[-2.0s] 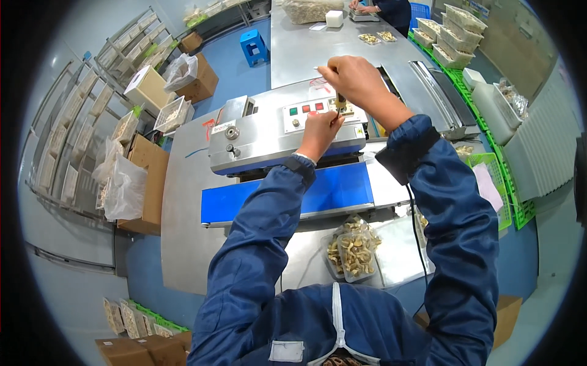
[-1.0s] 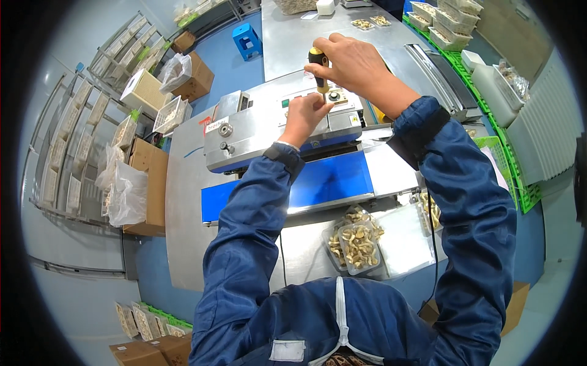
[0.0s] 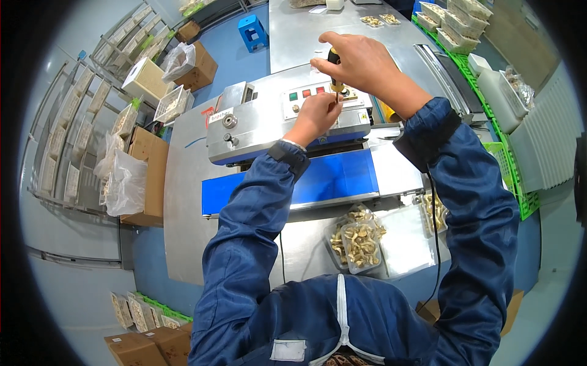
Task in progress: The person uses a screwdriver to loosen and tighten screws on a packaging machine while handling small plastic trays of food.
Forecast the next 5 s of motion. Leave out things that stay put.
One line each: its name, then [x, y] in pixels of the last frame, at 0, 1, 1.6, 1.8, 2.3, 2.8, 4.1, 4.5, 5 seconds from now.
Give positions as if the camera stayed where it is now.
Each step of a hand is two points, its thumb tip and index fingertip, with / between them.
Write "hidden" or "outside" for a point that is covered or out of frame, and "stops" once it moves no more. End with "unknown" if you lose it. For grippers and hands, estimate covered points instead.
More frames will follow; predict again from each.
black and yellow screwdriver: [336, 81] [335, 82] [335, 81] [337, 81] [335, 80] [334, 79] [360, 63] [454, 147] [458, 239]
left hand: [345, 106]/[333, 109] [342, 105]/[332, 108] [342, 106]/[335, 106] [344, 107]/[336, 107] [342, 105]/[334, 107] [342, 107]/[332, 110] [345, 119]/[333, 122] [340, 122]/[334, 117] [331, 164]/[328, 162]
right hand: [316, 62]/[326, 42] [319, 65]/[326, 37] [319, 64]/[324, 37] [318, 64]/[323, 36] [322, 65]/[326, 36] [322, 63]/[324, 37] [360, 49]/[368, 20] [473, 144]/[484, 115] [479, 237]/[486, 225]

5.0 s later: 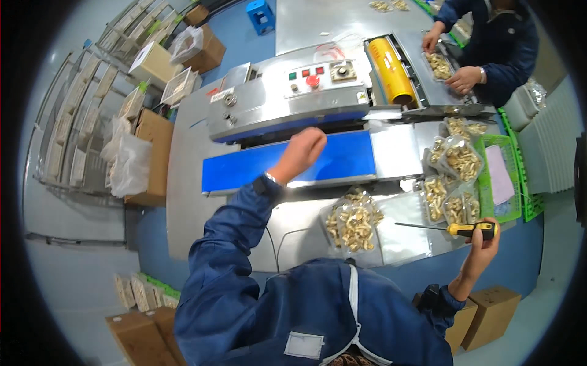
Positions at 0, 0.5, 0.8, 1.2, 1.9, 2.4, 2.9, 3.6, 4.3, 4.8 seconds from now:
black and yellow screwdriver: [455, 229] [397, 206] [362, 204] [329, 209] [317, 232] [282, 220] [267, 203] [262, 174] stops
long steel machine cover: [289, 119] [289, 119] [289, 119] [289, 119] [241, 145] [177, 170] [197, 188] [188, 189] stops
left hand: [324, 143]/[322, 141] [303, 210]/[301, 205] [297, 212]/[294, 204] [210, 139]/[204, 138] [188, 149]/[194, 152] [174, 227]/[177, 225] [196, 229]/[200, 228] [239, 172]/[245, 168] [258, 156]/[265, 155] [258, 157]/[265, 156]
right hand: [477, 229]/[486, 216] [429, 212]/[426, 203] [393, 207]/[387, 203] [359, 214]/[353, 210] [340, 240]/[336, 233] [302, 221]/[298, 220] [281, 216]/[277, 215] [265, 183]/[264, 184] [258, 188]/[256, 186] [256, 190]/[254, 187]

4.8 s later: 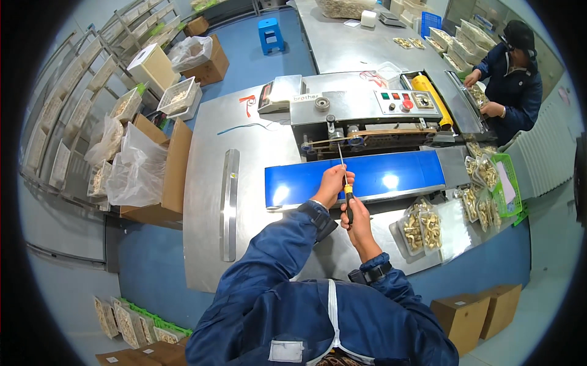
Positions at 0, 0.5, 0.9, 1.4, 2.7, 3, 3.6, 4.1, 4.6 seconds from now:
left hand: [344, 168]/[349, 168] [344, 166]/[350, 170] [340, 170]/[344, 171] [344, 180]/[340, 191] [347, 178]/[345, 181] [346, 173]/[347, 172] [348, 169]/[348, 171] stops
right hand: [351, 201]/[345, 198] [350, 200]/[344, 197] [340, 202]/[345, 193] [337, 205]/[345, 193] [339, 210]/[341, 205] [353, 204]/[341, 204] [356, 204]/[350, 201] [357, 203]/[351, 201] [361, 200]/[353, 200]

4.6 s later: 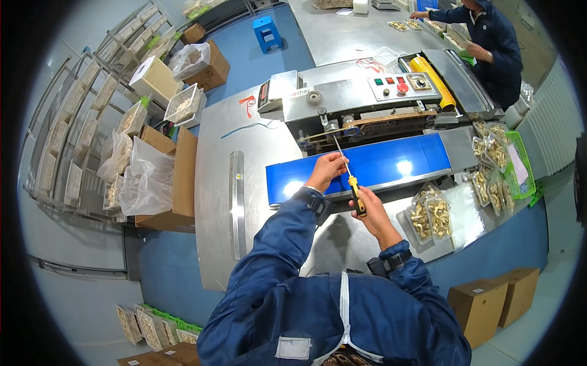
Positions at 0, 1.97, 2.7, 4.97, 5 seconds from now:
black and yellow screwdriver: [352, 180] [356, 181] [359, 179] [403, 195] [403, 196]
left hand: [347, 156]/[347, 159] [345, 148]/[347, 150] [344, 148]/[345, 148] [324, 133]/[326, 135] [323, 133]/[326, 135]
right hand: [363, 190]/[356, 191] [364, 197]/[356, 198] [373, 191]/[363, 188] [406, 213]/[411, 199] [407, 214]/[412, 200]

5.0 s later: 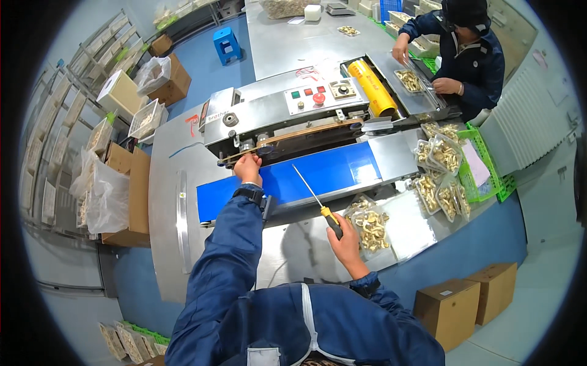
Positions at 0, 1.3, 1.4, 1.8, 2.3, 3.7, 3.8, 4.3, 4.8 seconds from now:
black and yellow screwdriver: [325, 210] [335, 214] [333, 215] [336, 217] [338, 217] [249, 217] [235, 208] [214, 187] [213, 163]
small screw with washer: hidden hidden hidden [262, 165] [282, 232] hidden hidden hidden hidden
left hand: [249, 151]/[251, 152] [252, 151]/[259, 152] [252, 152]/[259, 152] [259, 168]/[266, 169] [279, 234]/[285, 239] [91, 252]/[92, 242] [116, 227]/[122, 216] [217, 195]/[217, 190] [215, 168]/[210, 166]
right hand: [329, 229]/[335, 214] [341, 232]/[345, 218] [341, 232]/[345, 219] [342, 234]/[346, 221] [342, 235]/[347, 222] [263, 227]/[255, 231] [245, 222]/[239, 223] [230, 209]/[232, 199] [256, 166]/[268, 153]

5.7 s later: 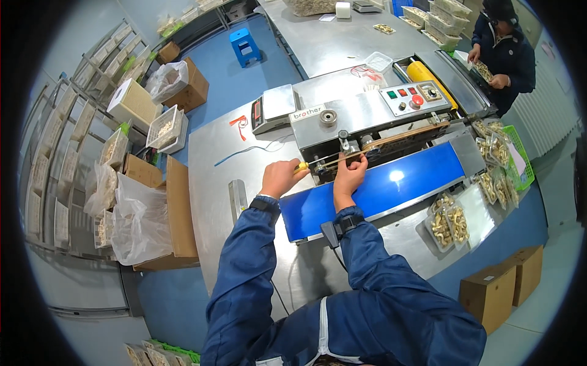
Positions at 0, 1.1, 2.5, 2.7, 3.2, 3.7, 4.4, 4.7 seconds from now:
round metal pulley wheel: [327, 117] [327, 117] [327, 117] [326, 117] [358, 151] [352, 165] stops
round metal pulley wheel: [351, 154] [351, 156] [357, 114] stops
right hand: [340, 154]/[358, 155] [340, 161]/[358, 159] [348, 117]/[360, 108] [329, 123]/[334, 108] [362, 162]/[361, 142] [345, 170]/[357, 159] [341, 165]/[360, 154] [342, 167]/[367, 147]

